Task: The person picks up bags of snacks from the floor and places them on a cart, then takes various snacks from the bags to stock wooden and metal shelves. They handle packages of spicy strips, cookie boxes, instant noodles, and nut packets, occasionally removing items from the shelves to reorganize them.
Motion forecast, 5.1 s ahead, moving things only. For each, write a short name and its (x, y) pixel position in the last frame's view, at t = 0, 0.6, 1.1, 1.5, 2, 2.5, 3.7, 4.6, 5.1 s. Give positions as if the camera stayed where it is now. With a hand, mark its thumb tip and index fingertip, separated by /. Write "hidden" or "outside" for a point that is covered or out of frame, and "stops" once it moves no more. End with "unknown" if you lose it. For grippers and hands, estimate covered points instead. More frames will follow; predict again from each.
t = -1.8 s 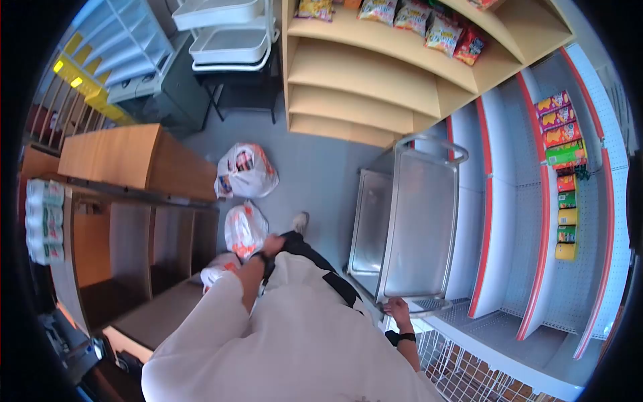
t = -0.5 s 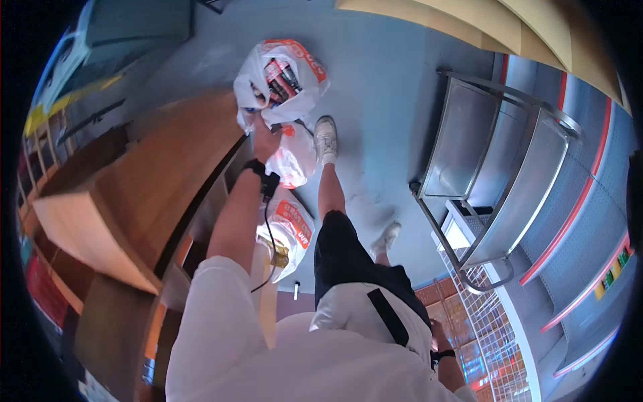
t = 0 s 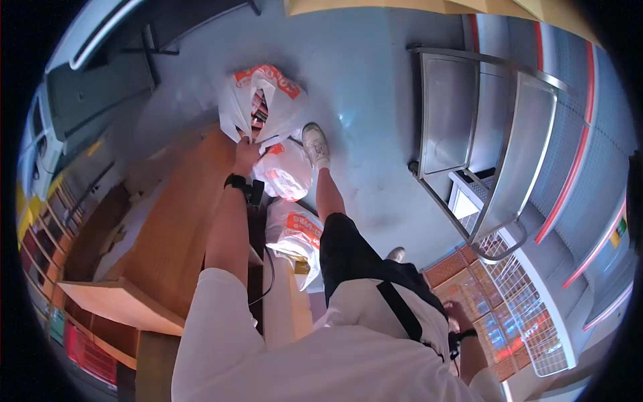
white plastic bag of snacks: (263, 105) hidden hidden (609, 228) (618, 227) stops
long black and red snack packet: hidden hidden (541, 151) (541, 151) (541, 151) (586, 183) hidden hidden hidden
long black and red snack packet: hidden hidden (564, 154) (564, 154) (564, 154) (564, 154) (564, 154) (587, 189) (602, 244)
left hand: (257, 142)/(254, 141) (517, 356)/(537, 326) unknown
right hand: (445, 305)/(439, 307) (526, 342)/(525, 308) (611, 303)/(618, 284) (594, 233)/(593, 229) (586, 230)/(594, 221) (605, 221)/(611, 214) (564, 195)/(576, 191) (585, 220)/(585, 219) (593, 269)/(597, 253)

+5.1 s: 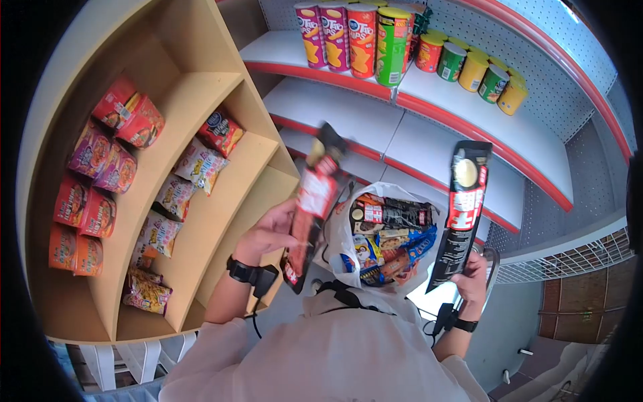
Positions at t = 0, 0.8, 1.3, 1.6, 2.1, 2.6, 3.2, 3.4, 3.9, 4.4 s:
long black and red snack packet: (312, 206) (314, 213) (300, 199) (307, 207) (309, 204) (291, 160) (329, 188) (315, 217) (286, 203) (304, 222)
long black and red snack packet: (462, 214) (363, 225) (392, 218) (393, 207) (350, 201) (302, 214) (342, 224) (334, 261) (316, 230) (334, 224)
left hand: (292, 248)/(316, 208) (318, 229)/(329, 198) (310, 221)/(309, 209) (315, 225)/(314, 214) (327, 228)/(325, 216) (312, 221)/(308, 208) (340, 254)/(324, 223) (330, 256)/(319, 227) (322, 244)/(308, 222) (339, 254)/(320, 225)
right hand: (450, 279)/(452, 249) (367, 279)/(351, 264) (369, 270)/(355, 244) (384, 255)/(382, 236) (359, 257)/(369, 219) (321, 270)/(317, 237) (341, 254)/(325, 241) (352, 242)/(342, 234) (327, 265)/(333, 245) (339, 255)/(336, 248)

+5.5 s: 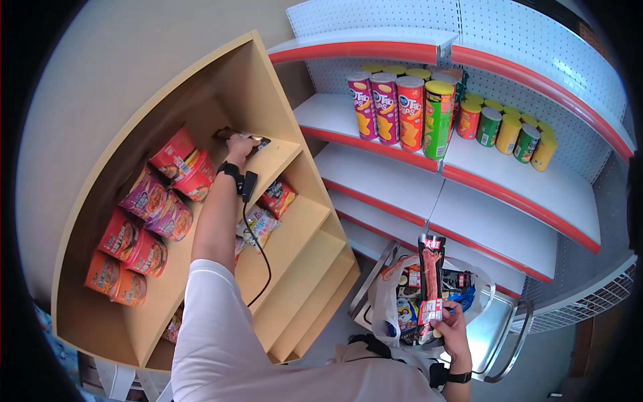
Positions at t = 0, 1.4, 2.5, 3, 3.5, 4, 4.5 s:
long black and red snack packet: (244, 140) (214, 135) (229, 137) (233, 135) (238, 135) (243, 136) (248, 136)
long black and red snack packet: (432, 288) (221, 155) (226, 162) stops
left hand: (251, 140)/(242, 138) (291, 281)/(294, 268) (287, 274)/(293, 261) (288, 275)/(295, 262) (284, 288)/(294, 274) (282, 272)/(293, 254) (280, 268)/(289, 250)
right hand: (431, 325)/(442, 305) (226, 156)/(231, 147) (239, 147)/(242, 136) (243, 142)/(246, 133) (327, 290)/(329, 281) (436, 298)/(439, 285) (431, 295)/(438, 279)

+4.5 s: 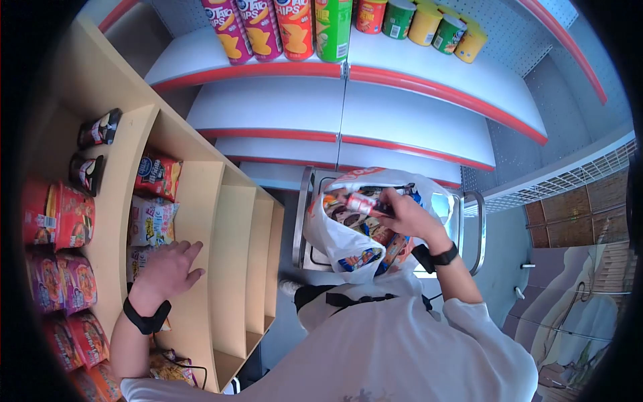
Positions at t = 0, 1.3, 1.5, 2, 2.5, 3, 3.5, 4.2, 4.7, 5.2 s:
long black and red snack packet: (362, 204) (85, 152) (88, 154) stops
long black and red snack packet: hidden hidden hidden hidden (383, 195) (379, 189) (228, 207) (80, 141) (91, 134) (91, 134)
left hand: (198, 272)/(196, 244) (222, 291)/(221, 268) (223, 289)/(222, 266) (220, 298)/(220, 271) (213, 292)/(212, 264) (212, 297)/(210, 271) (215, 297)/(211, 273) (217, 292)/(213, 270) (216, 296)/(214, 271) (212, 290)/(210, 263)
right hand: (382, 223)/(382, 202) (79, 153)/(84, 138) (78, 163)/(77, 152) (273, 246)/(266, 244) (392, 210)/(390, 197) (400, 198)/(396, 190) (317, 167)/(308, 146) (103, 139)/(85, 140) (303, 212)/(294, 212) (408, 182)/(410, 162)

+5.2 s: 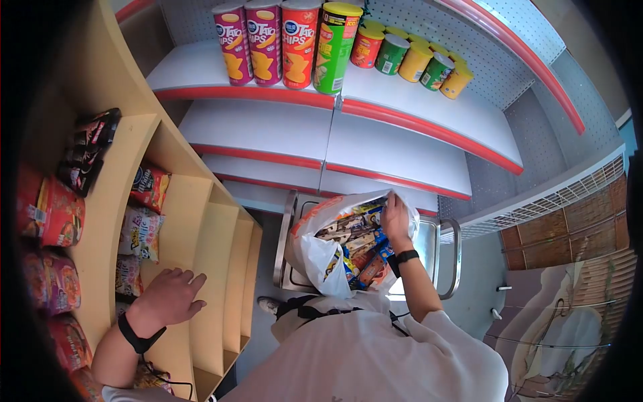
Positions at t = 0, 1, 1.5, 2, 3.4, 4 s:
long black and red snack packet: hidden (226, 267) (215, 306) (183, 254) (153, 179) (66, 153)
left hand: (201, 304)/(199, 278) (206, 300)/(178, 247) (205, 305)/(206, 280) (195, 273)/(201, 258) (185, 289)/(131, 272) (203, 296)/(202, 271)
right hand: (387, 210)/(391, 191) (258, 186)/(250, 177) (202, 229)/(199, 223) (250, 206)/(235, 173) (188, 125)/(188, 96) (62, 157)/(74, 133)

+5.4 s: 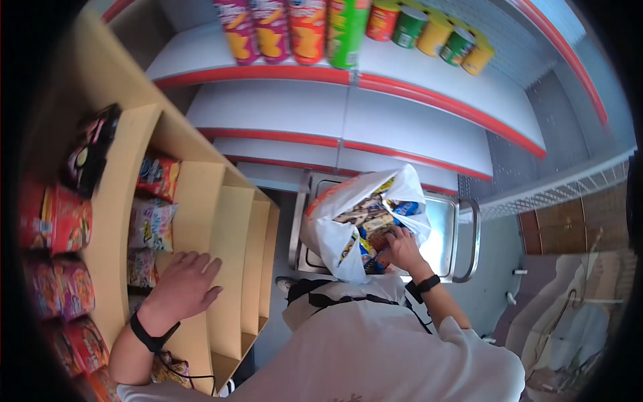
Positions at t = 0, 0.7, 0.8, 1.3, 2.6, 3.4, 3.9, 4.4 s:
brown and white cookie packs: (366, 214) (366, 214) (366, 214) (361, 215) (271, 286) outside outside (127, 387)
left hand: (219, 290)/(218, 265) (383, 228)/(379, 210) (374, 230)/(365, 205) (351, 230)/(347, 206) (299, 332)/(266, 303) outside outside outside
right hand: (388, 252)/(387, 239) (416, 229)/(428, 198) (422, 236)/(436, 207) (421, 253)/(420, 243) (287, 315)/(272, 245) outside outside/(131, 401) (112, 376)/(104, 356)

